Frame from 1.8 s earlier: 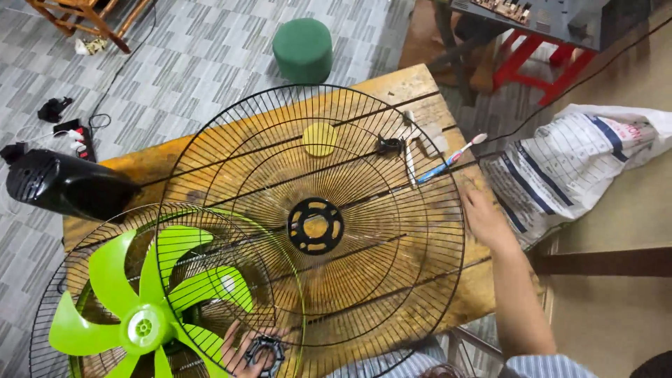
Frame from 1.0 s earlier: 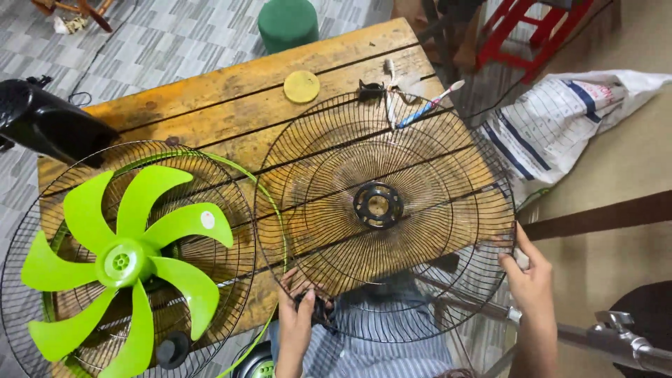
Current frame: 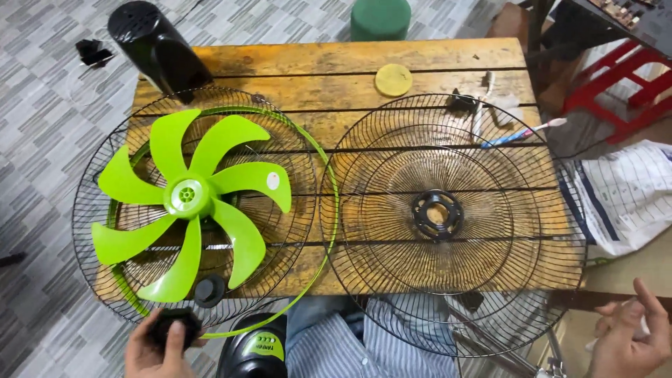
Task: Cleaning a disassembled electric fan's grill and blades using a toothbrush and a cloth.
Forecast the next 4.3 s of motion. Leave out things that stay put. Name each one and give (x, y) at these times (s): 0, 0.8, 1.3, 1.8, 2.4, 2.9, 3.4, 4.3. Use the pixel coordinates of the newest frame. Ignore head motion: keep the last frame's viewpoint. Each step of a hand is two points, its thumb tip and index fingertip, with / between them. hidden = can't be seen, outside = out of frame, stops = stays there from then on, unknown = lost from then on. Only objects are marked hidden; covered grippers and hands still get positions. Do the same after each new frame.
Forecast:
black wire fan grill with open center ring: (438, 216) (438, 216) (438, 216) (444, 215) (469, 192) hidden hidden (468, 183)
black plastic ribbed lock nut: (174, 329) (179, 290) (179, 279) (179, 263) (179, 235) stops
small white cleaning cloth: (636, 325) (596, 298) (574, 284) (561, 248) (469, 185) (449, 151) (387, 221) (381, 237)
left hand: (176, 328)/(157, 315) (188, 298)/(180, 274) unknown
right hand: (639, 301)/(643, 286) (600, 295)/(614, 286) (582, 273)/(587, 255) (566, 262)/(566, 232) (479, 190)/(469, 173) (452, 163)/(445, 157) (395, 238)/(388, 224) (401, 237)/(390, 233)

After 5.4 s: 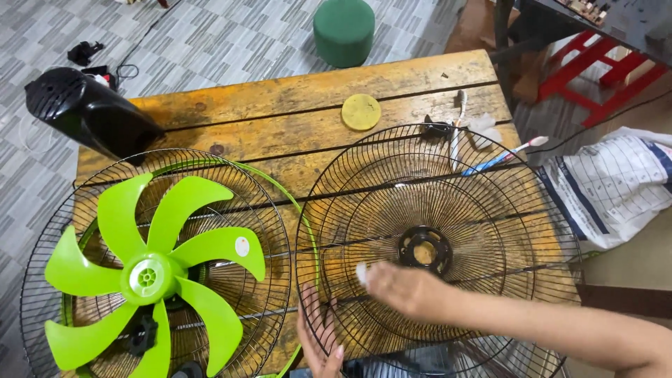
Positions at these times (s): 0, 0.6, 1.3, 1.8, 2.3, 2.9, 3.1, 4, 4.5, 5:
small white cleaning cloth: (363, 274) (392, 166) (342, 303) (420, 154) (382, 166) (343, 299) (360, 324) (365, 193) (344, 258) (389, 310)
right hand: (381, 282)/(372, 273) (401, 177)/(393, 165) (361, 320)/(351, 310) (424, 162)/(421, 155) (383, 174)/(380, 171) (350, 297)/(340, 301) (374, 319)/(365, 327) (379, 205)/(371, 197) (362, 269)/(347, 258) (408, 323)/(392, 325)

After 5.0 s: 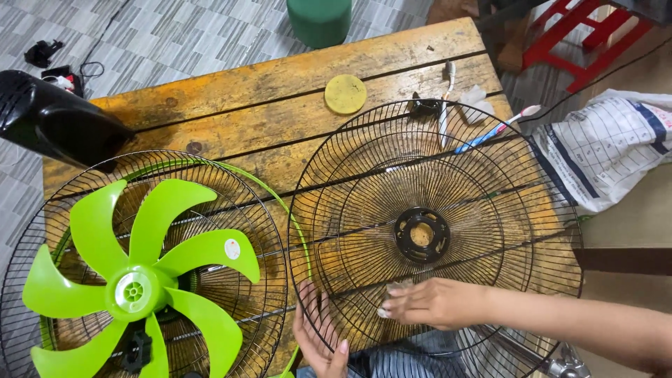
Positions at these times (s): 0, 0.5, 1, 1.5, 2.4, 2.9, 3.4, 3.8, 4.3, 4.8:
small white cleaning cloth: (391, 302) (448, 308) (448, 182) (406, 160) (421, 145) (331, 274) (342, 275) (378, 128) (329, 186) (333, 321)
right hand: (411, 314)/(395, 317) (465, 321)/(463, 326) (465, 195)/(453, 178) (414, 173)/(410, 163) (424, 154)/(420, 147) (355, 287)/(340, 282) (356, 280)/(340, 278) (385, 139)/(374, 129) (339, 190)/(327, 189) (356, 326)/(348, 332)

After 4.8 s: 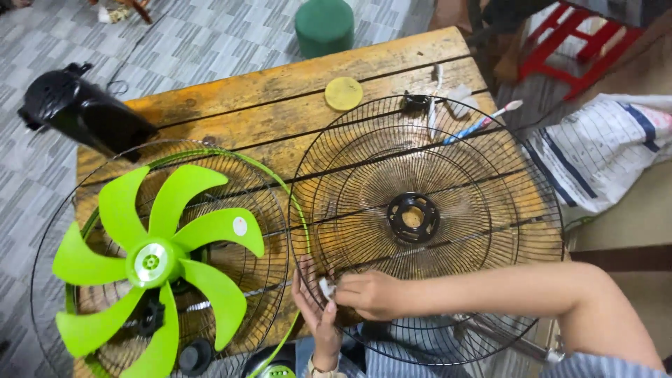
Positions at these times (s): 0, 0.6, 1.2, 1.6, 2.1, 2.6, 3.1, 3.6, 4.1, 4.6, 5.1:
black wire fan grill with open center ring: (414, 218) (418, 231) (418, 232) (427, 227) (416, 226) (413, 225) (415, 227) (416, 227) (416, 220) (426, 220) (414, 231)
small white cleaning cloth: (328, 288) (399, 317) (411, 230) (412, 194) (377, 252) (383, 266) (386, 193) (402, 167) (395, 172) (388, 177) (386, 169)
left hand: (334, 302)/(297, 269) (335, 299)/(302, 268) (326, 315)/(296, 280) (328, 308)/(299, 275) (324, 309)/(290, 282) (322, 308)/(288, 281) (292, 294)/(293, 273) (298, 296)/(299, 272) (330, 308)/(305, 283) (329, 301)/(311, 278) (298, 294)/(299, 276)
right hand: (348, 294)/(341, 298) (425, 330)/(403, 322) (416, 230)/(418, 221) (424, 198)/(408, 183) (404, 259)/(373, 253) (398, 269)/(382, 271) (386, 197)/(396, 208) (412, 161)/(398, 166) (384, 268)/(363, 273) (393, 179)/(387, 174) (374, 252)/(365, 258)

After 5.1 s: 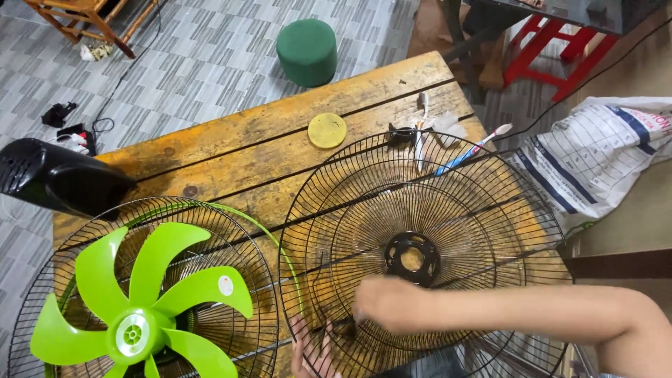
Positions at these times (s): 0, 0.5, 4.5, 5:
small white cleaning cloth: (374, 208) (372, 199) (402, 216) (402, 216)
white and orange toothbrush: (420, 130) (420, 130) (424, 141) (516, 140)
left hand: (300, 341)/(300, 318) (328, 360)/(307, 332) unknown
right hand: (369, 301)/(361, 308) (371, 200)/(369, 192) (420, 164)/(429, 157) (509, 177)/(513, 166)

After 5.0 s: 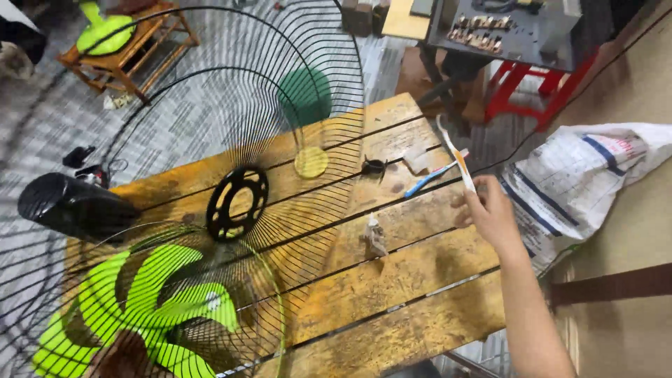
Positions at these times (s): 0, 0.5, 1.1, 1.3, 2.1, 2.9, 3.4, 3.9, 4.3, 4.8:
black wire fan grill with open center ring: hidden (346, 204) (376, 231) (372, 244) stops
white and orange toothbrush: (459, 159) (523, 206) (546, 229) (555, 237) (425, 254) (404, 248) (399, 265) (396, 260) (397, 252) (388, 246)
right hand: (458, 191)/(464, 182) (524, 244)/(523, 231) (532, 267)/(539, 254) (561, 267)/(551, 263) (441, 262)/(448, 254) (415, 252)/(428, 264) (412, 260)/(426, 270) (407, 259)/(420, 267) (408, 258)/(426, 265) (398, 257)/(390, 243)

